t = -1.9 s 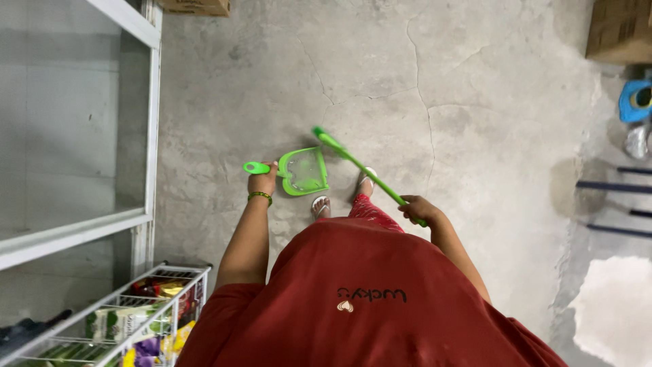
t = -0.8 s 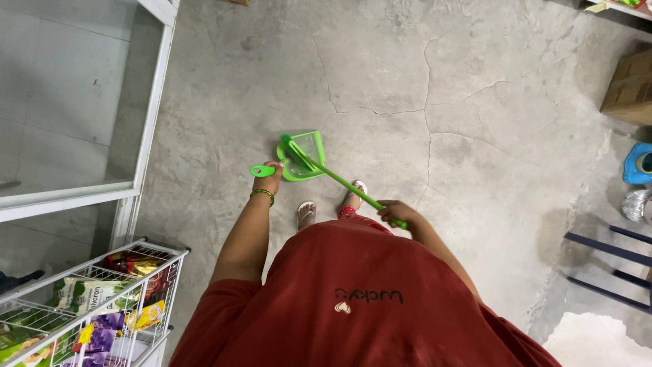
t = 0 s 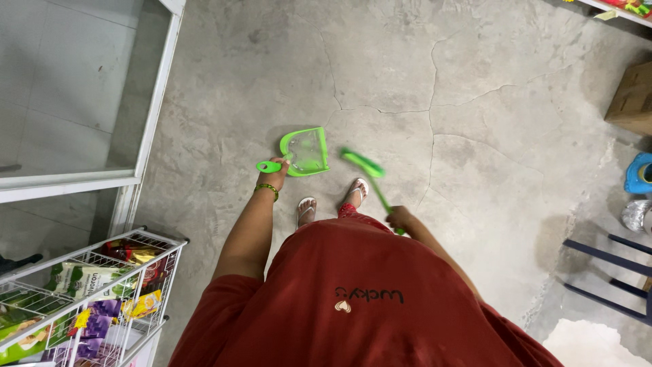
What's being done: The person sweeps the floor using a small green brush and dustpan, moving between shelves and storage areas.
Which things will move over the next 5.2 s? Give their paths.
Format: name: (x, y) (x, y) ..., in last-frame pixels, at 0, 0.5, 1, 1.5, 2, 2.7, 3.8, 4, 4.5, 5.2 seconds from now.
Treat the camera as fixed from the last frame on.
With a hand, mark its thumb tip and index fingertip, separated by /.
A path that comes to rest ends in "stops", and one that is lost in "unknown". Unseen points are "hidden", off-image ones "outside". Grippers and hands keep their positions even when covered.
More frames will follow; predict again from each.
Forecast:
green long-handled dustpan: (301, 153) (300, 155) (301, 155) (300, 156) (302, 153) (326, 140) (345, 68) (345, 64) (341, 64) (341, 60)
small green broom: (374, 181) (384, 154) (380, 184) (379, 169) (387, 187) (423, 160) (465, 142) (473, 158) (374, 95) (408, 124)
left hand: (289, 161)/(282, 160) (289, 163)/(282, 161) (291, 165)/(283, 163) (290, 165)/(282, 163) (291, 160)/(284, 159) (298, 132)/(293, 133) (319, 54)/(314, 57) (323, 51)/(317, 52) (332, 54)/(326, 57) (332, 52)/(325, 56)
right hand: (383, 219)/(382, 215) (416, 202)/(414, 194) (387, 219)/(388, 215) (418, 211)/(415, 204) (393, 225)/(392, 219) (439, 208)/(440, 197) (465, 180)/(462, 181) (450, 184)/(447, 182) (409, 148)/(406, 143) (401, 154)/(404, 149)

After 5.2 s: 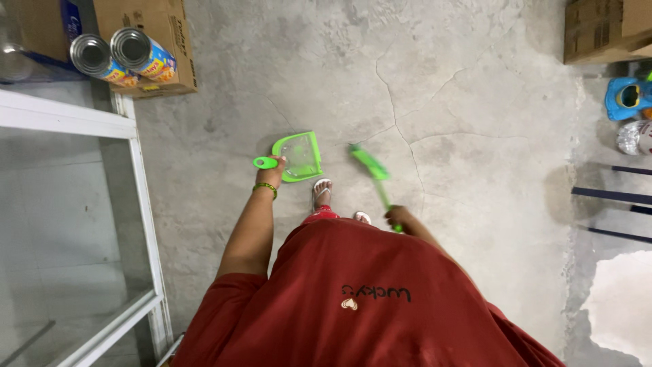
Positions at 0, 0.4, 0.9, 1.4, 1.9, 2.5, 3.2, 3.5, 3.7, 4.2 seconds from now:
green long-handled dustpan: (294, 158) (291, 156) (289, 153) (287, 146) (287, 148) (284, 152) (286, 152) (286, 153) (291, 151) (343, 135)
small green broom: (379, 182) (320, 166) (431, 127) (359, 147) (373, 117) (337, 154) (411, 122) (339, 158) (328, 162) (421, 170)
left hand: (284, 157)/(279, 159) (277, 150)/(273, 152) (257, 155)/(254, 157) (274, 156)/(270, 158) (277, 152)/(273, 156) (278, 157)/(273, 159) (276, 159)/(272, 161) (275, 155)/(272, 159) (281, 153)/(278, 158) (314, 138)/(308, 138)
right hand: (384, 215)/(385, 205) (374, 208)/(369, 196) (436, 157)/(434, 160) (378, 173)/(375, 173) (425, 146)/(420, 137) (375, 176)/(370, 170) (416, 166)/(410, 157) (371, 181)/(368, 175) (385, 184)/(378, 176) (426, 216)/(431, 207)

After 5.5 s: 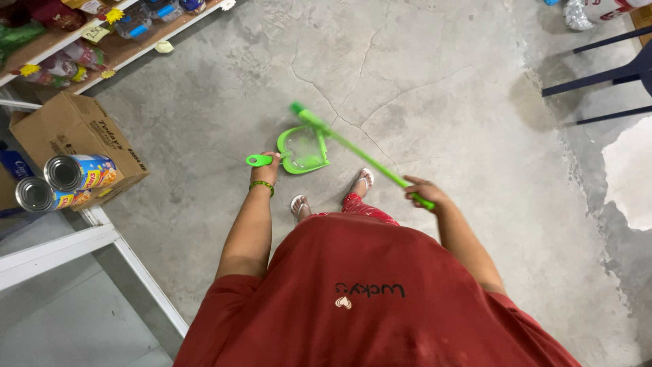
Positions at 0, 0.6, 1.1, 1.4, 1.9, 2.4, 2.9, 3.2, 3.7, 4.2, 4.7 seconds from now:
green long-handled dustpan: (300, 151) (300, 148) (312, 145) (317, 122) (311, 77) (307, 66) (305, 60) (305, 61) (299, 55) (298, 46) (314, 13)
small green broom: (349, 146) (375, 169) (380, 133) (480, 138) (398, 118) (464, 91) (362, 94) (354, 67) (430, 90) (337, 59) (461, 0)
left hand: (278, 155)/(273, 155) (281, 156)/(275, 156) (282, 142)/(279, 143) (273, 139)/(272, 141) (274, 92)/(272, 94) (272, 66)/(270, 70) (283, 59)/(279, 62) (285, 56)/(280, 59) (280, 53)/(275, 56) (283, 40)/(279, 45) (286, 22)/(283, 29)
right hand: (406, 189)/(403, 177) (380, 201)/(378, 197) (430, 183)/(426, 173) (458, 169)/(456, 169) (398, 145)/(401, 147) (462, 123)/(464, 125) (378, 130)/(374, 126) (406, 110)/(401, 105) (411, 117)/(408, 117) (385, 93)/(378, 92) (471, 24)/(470, 30)

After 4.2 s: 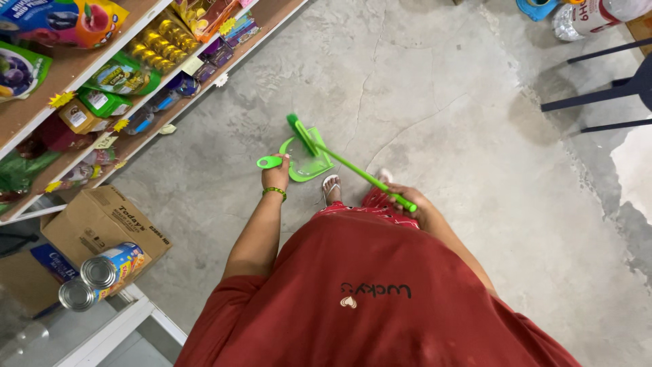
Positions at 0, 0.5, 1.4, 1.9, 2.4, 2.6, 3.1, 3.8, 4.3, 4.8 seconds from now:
green long-handled dustpan: (302, 157) (312, 127) (320, 107) (317, 118) (311, 128) (309, 132) (294, 155) (284, 174) stops
small green broom: (339, 159) (451, 91) (365, 101) outside (352, 114) (345, 123) (396, 37) (318, 137) (370, 106) (326, 143)
left hand: (287, 156)/(284, 157) (288, 143)/(286, 147) (306, 123)/(298, 125) (297, 158)/(292, 161) (301, 157)/(297, 161) (294, 161)/(290, 165) (278, 193)/(274, 194) stops
right hand: (390, 189)/(383, 184) (464, 114)/(464, 117) (427, 104)/(417, 102) (433, 18)/(430, 21) (396, 126)/(387, 122) (412, 113)/(400, 109) (416, 69)/(413, 72) (386, 128)/(376, 125) (392, 130)/(388, 131) (390, 138)/(380, 133)

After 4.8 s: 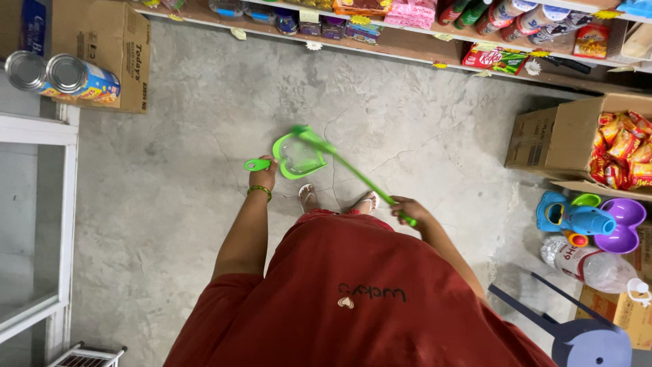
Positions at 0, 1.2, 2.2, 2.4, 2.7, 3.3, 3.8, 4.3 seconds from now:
green long-handled dustpan: (295, 154) (314, 155) (316, 156) (315, 156) (314, 158) (343, 158) (412, 155) (428, 159)
small green broom: (345, 165) (394, 161) (383, 175) (427, 181) (376, 187) (396, 180) (519, 231) (489, 221)
left hand: (278, 159)/(272, 157) (300, 161)/(294, 156) (302, 159)/(295, 155) (302, 161)/(295, 156) (304, 161)/(297, 156) (333, 162)/(327, 156) (383, 152)/(379, 144) (407, 157)/(401, 151)
right hand: (391, 207)/(387, 197) (431, 205)/(426, 198) (423, 214)/(418, 206) (428, 213)/(428, 209) (385, 216)/(381, 213) (409, 228)/(410, 217) (515, 256)/(512, 256) (466, 245)/(462, 242)

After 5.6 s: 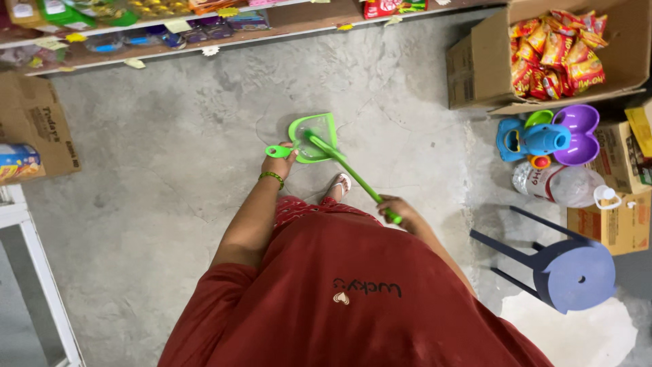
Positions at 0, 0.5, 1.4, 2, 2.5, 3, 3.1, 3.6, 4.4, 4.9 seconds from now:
green long-handled dustpan: (309, 140) (263, 156) (197, 185) (194, 186) (190, 186) (191, 185) (189, 186) (194, 183) (220, 170) (290, 127)
small green broom: (345, 166) (383, 142) (279, 157) (267, 176) (282, 142) (263, 181) (241, 187) (319, 145) (302, 159) (460, 193)
left hand: (297, 153)/(291, 147) (234, 178)/(228, 174) (184, 201)/(178, 200) (186, 204)/(181, 202) (182, 202)/(178, 200) (182, 199)/(177, 198) (182, 198)/(177, 196) (182, 196)/(177, 194) (212, 173)/(206, 170) (252, 137)/(245, 131)
right hand: (379, 207)/(377, 196) (398, 166)/(399, 168) (322, 175)/(323, 175) (288, 201)/(288, 199) (321, 171)/(321, 168) (290, 203)/(289, 200) (287, 204)/(284, 201) (332, 181)/(334, 176) (347, 203)/(346, 190) (440, 214)/(436, 212)

